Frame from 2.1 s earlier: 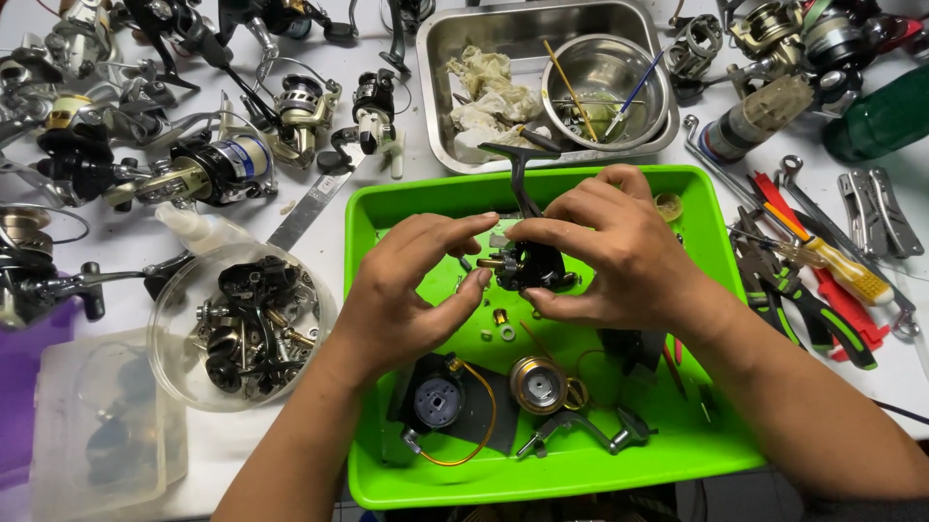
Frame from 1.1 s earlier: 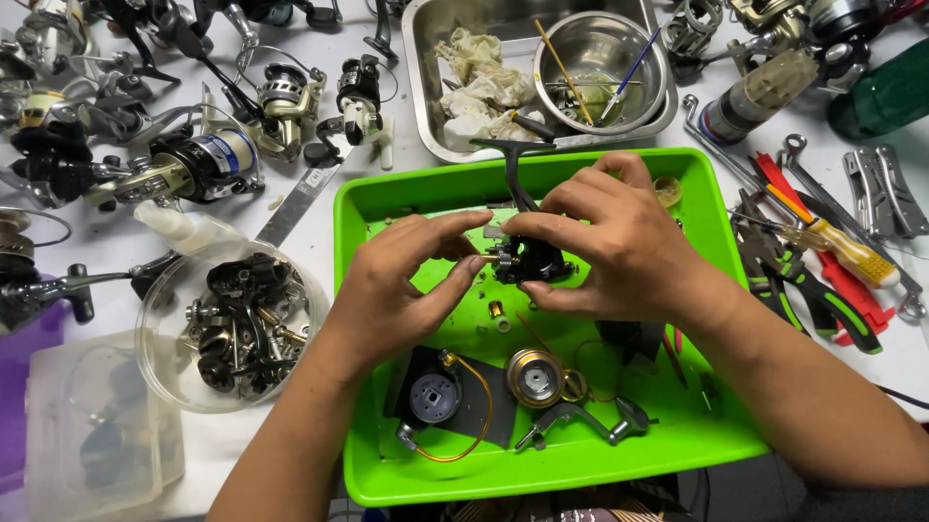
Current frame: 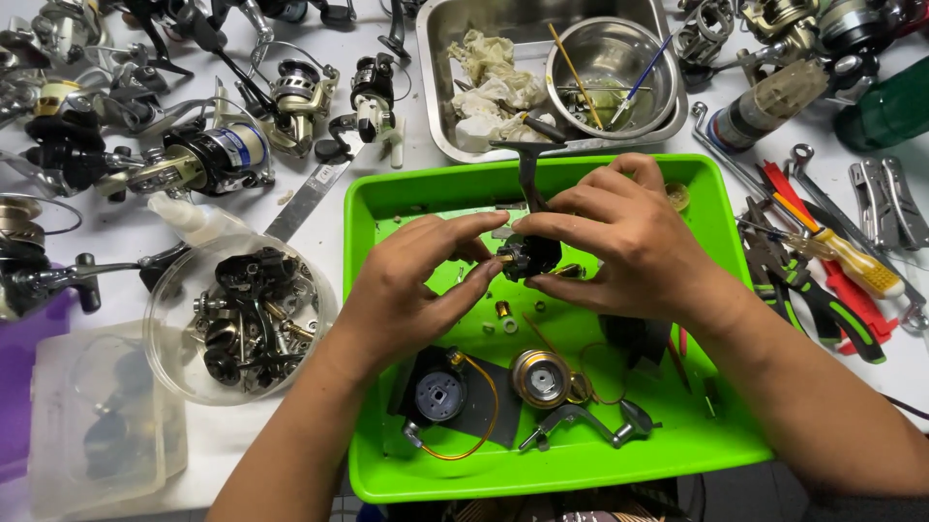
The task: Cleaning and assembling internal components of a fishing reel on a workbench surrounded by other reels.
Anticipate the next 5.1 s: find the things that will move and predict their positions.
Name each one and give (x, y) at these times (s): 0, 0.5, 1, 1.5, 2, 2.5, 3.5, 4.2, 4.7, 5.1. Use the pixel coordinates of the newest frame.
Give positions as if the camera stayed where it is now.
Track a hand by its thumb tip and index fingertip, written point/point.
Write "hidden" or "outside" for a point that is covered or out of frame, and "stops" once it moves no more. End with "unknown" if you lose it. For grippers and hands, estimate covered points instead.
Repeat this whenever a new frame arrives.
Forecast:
black fishing reel body: (531, 254) (526, 253) (521, 255) (518, 249) (494, 249) stops
crumpled white tissue: (511, 91) (511, 91) (511, 91) (511, 91) (511, 91) (511, 91) (505, 145) (513, 194) (507, 220) (531, 174)
left hand: (501, 268)/(505, 220) (507, 276)/(518, 233) (517, 283)/(522, 234) (329, 177)/(375, 133) (336, 180)/(375, 136) (338, 177)/(367, 136) (511, 170)/(521, 133) (506, 200)/(521, 182) (489, 220)/(513, 197) (498, 207)/(519, 176)
right hand: (526, 275)/(520, 224) (529, 266)/(528, 227) (526, 263)/(527, 228) (517, 270)/(513, 219) (501, 267)/(483, 216) (494, 40)/(508, 27) (529, 110)/(528, 114) (535, 192)/(527, 174) (508, 201)/(504, 184) (545, 160)/(540, 137)

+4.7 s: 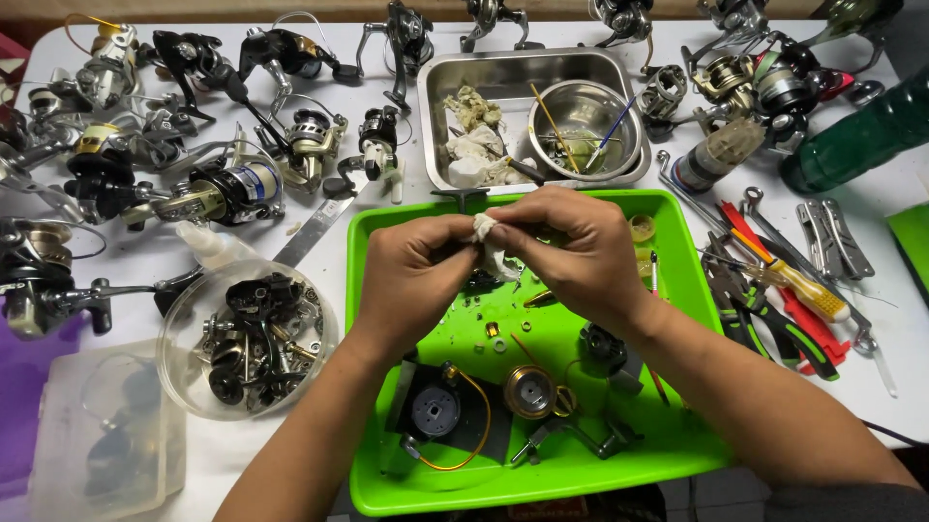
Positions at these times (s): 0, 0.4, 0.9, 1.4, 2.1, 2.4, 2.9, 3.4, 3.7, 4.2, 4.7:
crumpled white tissue: (493, 246) (514, 207) (515, 221) (517, 207) (503, 198) (518, 243) (510, 184) (460, 218) (464, 203) (405, 291) (430, 237)
left hand: (477, 245)/(498, 225) (485, 232)/(503, 208) (491, 237)/(520, 217) (449, 222)/(480, 183) (381, 194)/(450, 157) (419, 226)/(465, 169) (378, 185)/(452, 168) (393, 213)/(514, 215) (404, 232)/(497, 187) (367, 210)/(472, 181) (330, 213)/(446, 165)
right hand: (494, 229)/(490, 214) (524, 195)/(520, 176) (495, 234)/(500, 214) (503, 232)/(509, 192) (501, 223)/(499, 204) (501, 214)/(501, 203) (518, 201)/(517, 168) (486, 238)/(461, 221) (481, 220)/(468, 199) (434, 321)/(401, 312) (445, 270)/(427, 255)

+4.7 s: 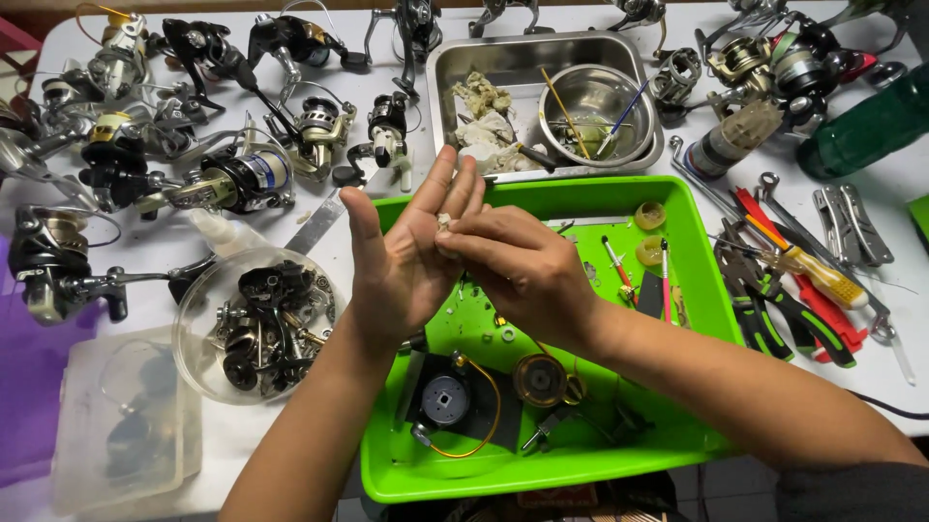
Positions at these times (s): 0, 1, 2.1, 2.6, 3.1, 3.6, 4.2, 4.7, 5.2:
black fishing reel body: (492, 259) (492, 259) (492, 259) (492, 259) (492, 259) (492, 259) (504, 231) (500, 250) (489, 222)
crumpled white tissue: (444, 222) (488, 188) (551, 110) (490, 93) (473, 112) stops
left hand: (344, 197)/(459, 151) (343, 215)/(465, 145) (489, 233)/(482, 165) (421, 194)/(409, 149) (414, 181)/(404, 149) (402, 182)/(399, 146) (427, 196)/(391, 133) (509, 291)/(497, 174) (506, 259)/(478, 155)
right hand: (459, 255)/(441, 240) (493, 212)/(490, 189) (565, 117)/(574, 90) (501, 77)/(483, 52) (506, 193)/(499, 190) (474, 208)/(497, 210) (494, 173)/(525, 204) (498, 190)/(499, 198) (545, 191)/(536, 178)

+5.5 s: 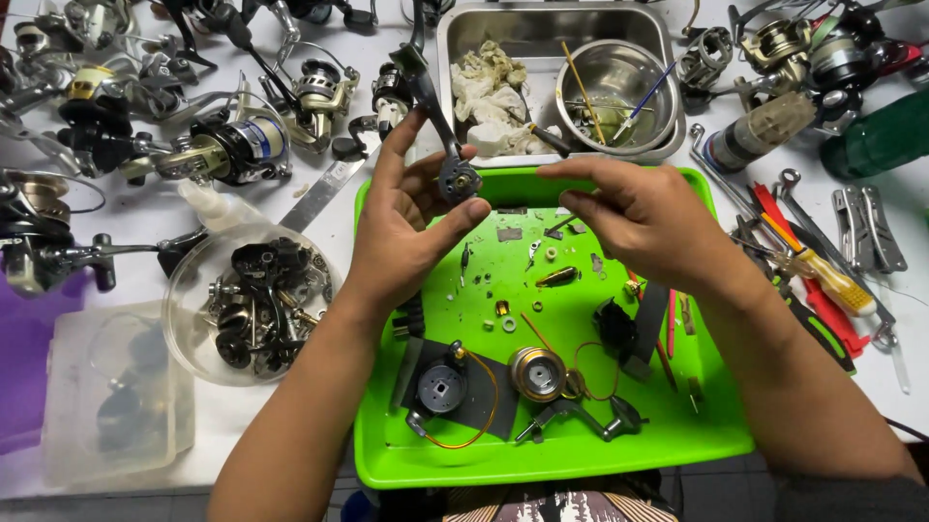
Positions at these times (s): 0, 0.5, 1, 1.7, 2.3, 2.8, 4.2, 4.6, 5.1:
black fishing reel body: (459, 180) (443, 174) (447, 177) (490, 209) (494, 216) stops
tiny metal screw: hidden hidden hidden (534, 211) (520, 217) stops
left hand: (482, 209)/(420, 112) (470, 201)/(412, 115) (476, 203)/(417, 116) (514, 241)/(479, 142) (520, 249)/(487, 156) (520, 252)/(487, 155) (522, 250)/(486, 159) stops
right hand: (568, 207)/(541, 176) (500, 268)/(491, 259) (491, 276)/(497, 269) (552, 214)/(540, 199) (528, 227)/(523, 209) (523, 234)/(518, 211) (523, 236)/(522, 208) (526, 223)/(521, 212) (529, 229)/(528, 199)

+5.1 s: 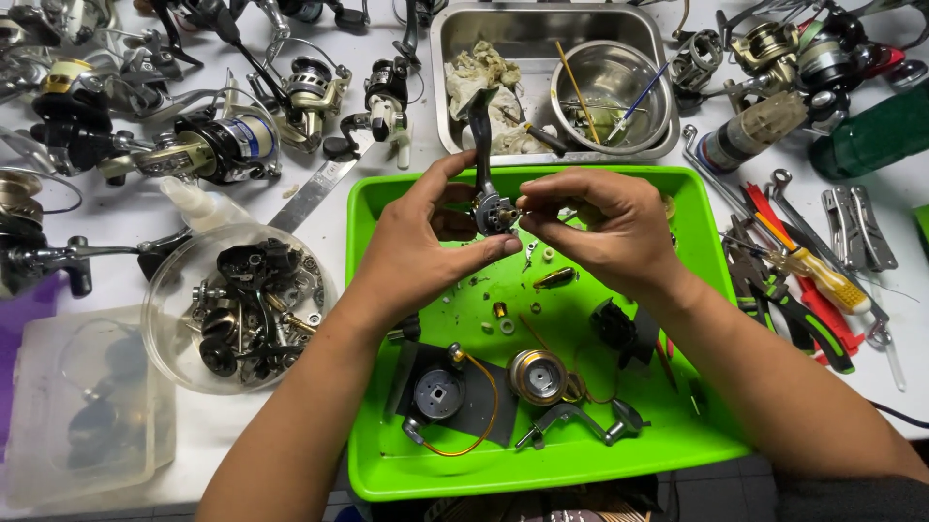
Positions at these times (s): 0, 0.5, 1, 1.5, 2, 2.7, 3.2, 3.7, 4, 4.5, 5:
black fishing reel body: (493, 213) (491, 213) (489, 213) (482, 217) (458, 198) (450, 198) (448, 202) (471, 212) (477, 213) stops
yellow-handled screwdriver: (819, 273) (819, 273) (819, 273) (819, 273) (819, 273) (819, 273) (858, 246) (818, 180) (710, 2) (618, 59) (598, 90)
left hand: (520, 246)/(486, 156) (518, 246)/(483, 155) (512, 233)/(494, 151) (499, 233)/(495, 166) (471, 211)/(476, 159) (461, 210)/(469, 162) (463, 213)/(476, 166) (491, 225)/(494, 171) (496, 228)/(498, 172) stops
right hand: (526, 224)/(525, 193) (519, 228)/(522, 184) (515, 225)/(538, 164) (501, 235)/(545, 161) (587, 213)/(594, 158) (889, 229)/(882, 202) (859, 268)/(853, 240) unknown

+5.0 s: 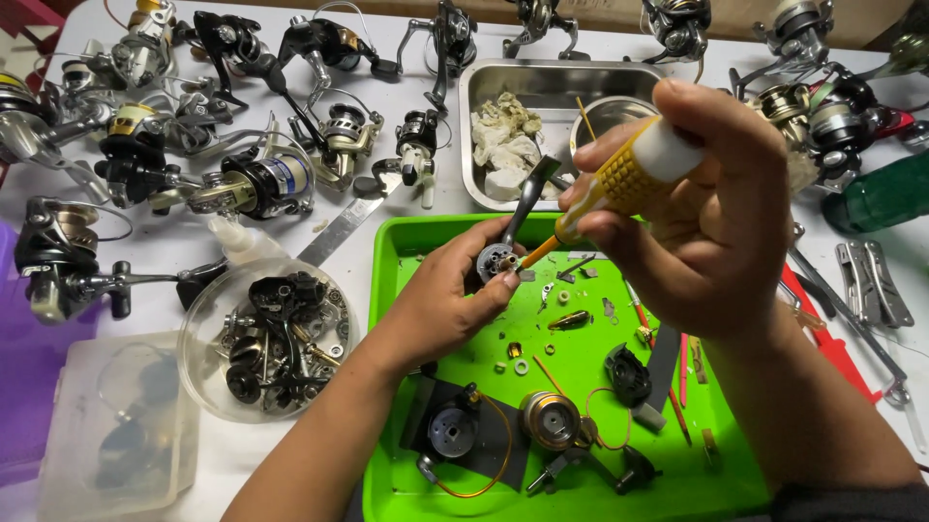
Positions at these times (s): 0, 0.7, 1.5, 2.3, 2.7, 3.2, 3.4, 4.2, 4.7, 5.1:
black fishing reel body: (498, 262) (502, 255) (502, 253) (498, 249) (499, 249) (501, 251) (501, 252) (502, 274) (495, 293) (494, 297)
yellow-handled screwdriver: (610, 190) (609, 200) (622, 199) (624, 194) (635, 195) (618, 188) (617, 193) (808, 248) (756, 280) hidden
left hand: (515, 280)/(519, 225) (523, 275)/(503, 203) (528, 272)/(502, 203) (524, 269)/(490, 199) (525, 271)/(491, 198) (527, 273)/(496, 202) (526, 273)/(493, 202) (519, 302)/(496, 225) (510, 320)/(496, 234) (507, 330)/(496, 236)
right hand: (586, 234)/(673, 110) (616, 231)/(646, 122) (632, 220)/(673, 121) (623, 209)/(670, 123) (601, 232)/(672, 131) (624, 224)/(661, 85) (600, 220)/(659, 113) (787, 230)/(809, 173) (734, 235)/(740, 202) (532, 189)/(516, 164)

